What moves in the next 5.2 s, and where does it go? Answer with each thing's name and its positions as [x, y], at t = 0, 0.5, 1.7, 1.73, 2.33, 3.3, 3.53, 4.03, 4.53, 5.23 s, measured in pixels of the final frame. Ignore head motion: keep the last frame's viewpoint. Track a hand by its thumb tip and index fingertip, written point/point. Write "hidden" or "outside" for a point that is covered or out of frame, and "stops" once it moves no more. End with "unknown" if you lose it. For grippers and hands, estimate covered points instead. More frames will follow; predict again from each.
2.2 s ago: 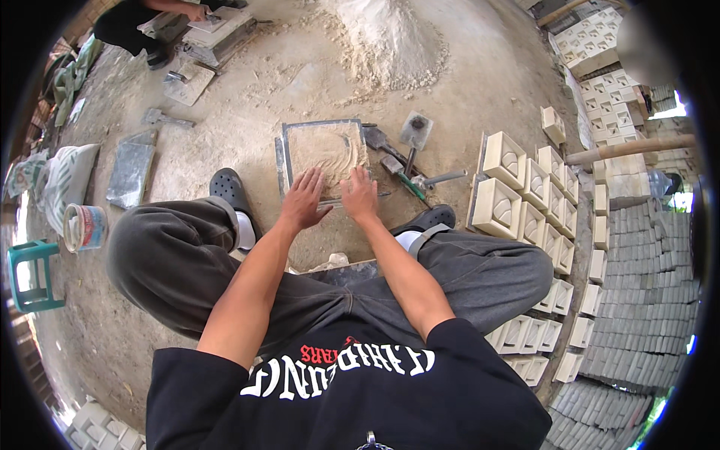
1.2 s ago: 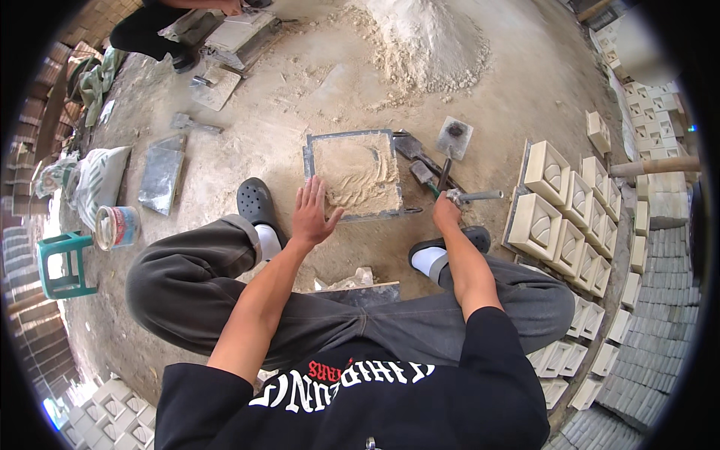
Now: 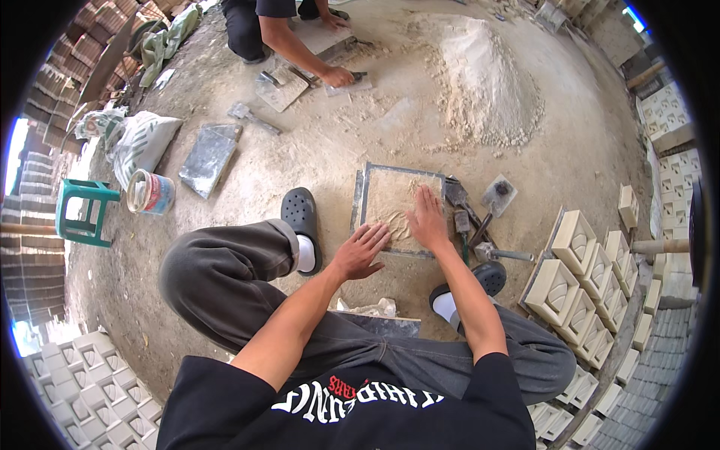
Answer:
rectangular finishing trowel with dark handle: [348, 82] [348, 82] [348, 82] [348, 82] [348, 82] [348, 82] [351, 82] [339, 106] [342, 115] [442, 215]
left hand: [385, 264]/[389, 232] [387, 262]/[392, 232] [382, 269]/[379, 233] [382, 270]/[379, 234] [370, 189]/[358, 161] [355, 99]/[346, 79] [352, 89]/[342, 71] [342, 102]/[334, 94] [348, 105]/[334, 116] [442, 219]/[439, 214]
right hand: [409, 211]/[422, 188] [410, 214]/[424, 192] [420, 241]/[438, 219] [418, 242]/[437, 221] [407, 239]/[424, 215] [444, 194]/[445, 193] [443, 194]/[445, 193] [442, 193]/[444, 193] [434, 151]/[435, 143] [453, 183]/[448, 192]

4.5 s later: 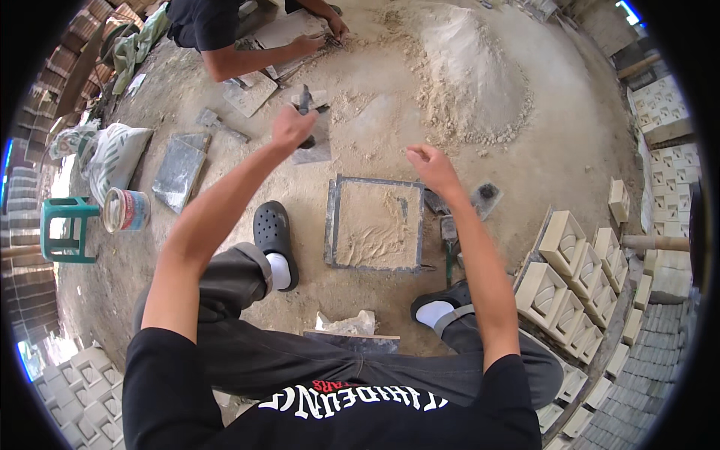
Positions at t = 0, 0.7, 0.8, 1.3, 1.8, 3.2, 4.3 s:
rectangular finishing trowel with dark handle: [308, 124] [419, 232] [415, 229] [403, 222] [402, 224] [383, 228] [370, 233]
left hand: [315, 112]/[300, 124] [418, 238]/[416, 232] [379, 221]/[378, 217] [346, 225]/[345, 219] [344, 228]/[344, 224] [336, 227]/[343, 227] [321, 231]/[338, 236]
right hand: [411, 160]/[413, 149] [431, 196]/[426, 204] [426, 199]/[418, 213] [397, 197]/[407, 216] [396, 197]/[409, 214] [379, 201]/[390, 222] [371, 204]/[378, 228]

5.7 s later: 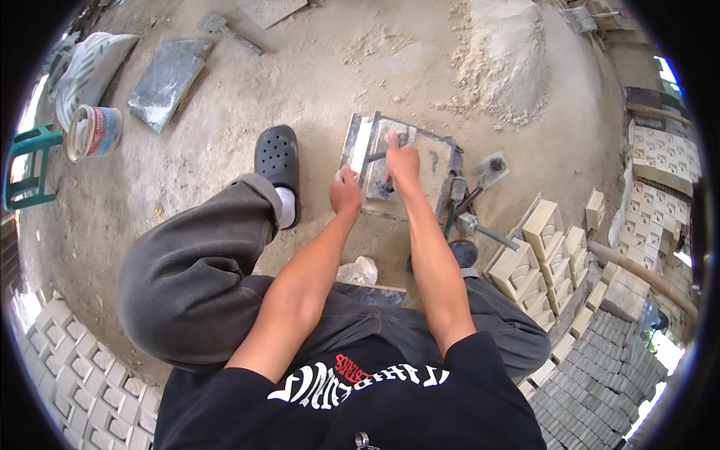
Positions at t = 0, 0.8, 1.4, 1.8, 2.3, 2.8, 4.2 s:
rectangular finishing trowel with dark handle: [389, 164] [402, 175] [422, 177] [426, 182] [416, 180] [401, 175] [394, 171]
left hand: [346, 162]/[354, 173] [346, 161]/[349, 171] [339, 157]/[341, 165] [336, 158]/[340, 169] [333, 159]/[341, 172] [315, 160]/[332, 170] [329, 159]/[342, 170]
right hand: [391, 130]/[389, 160] [406, 146]/[404, 171] [425, 148]/[419, 175] [428, 153]/[422, 183] [418, 150]/[413, 178] [402, 143]/[400, 172] [390, 143]/[392, 167]

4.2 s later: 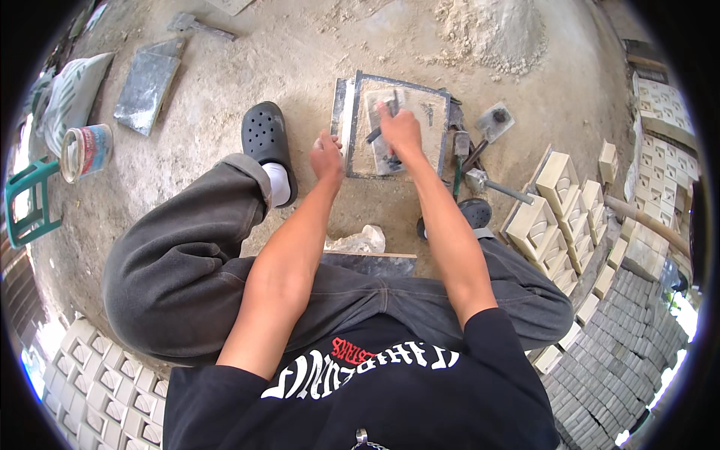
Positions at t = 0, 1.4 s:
rectangular finishing trowel with dark handle: [388, 132] [422, 99]
left hand: [321, 130]/[336, 140] [338, 130]/[339, 138]
right hand: [379, 103]/[386, 128] [401, 82]/[421, 94]

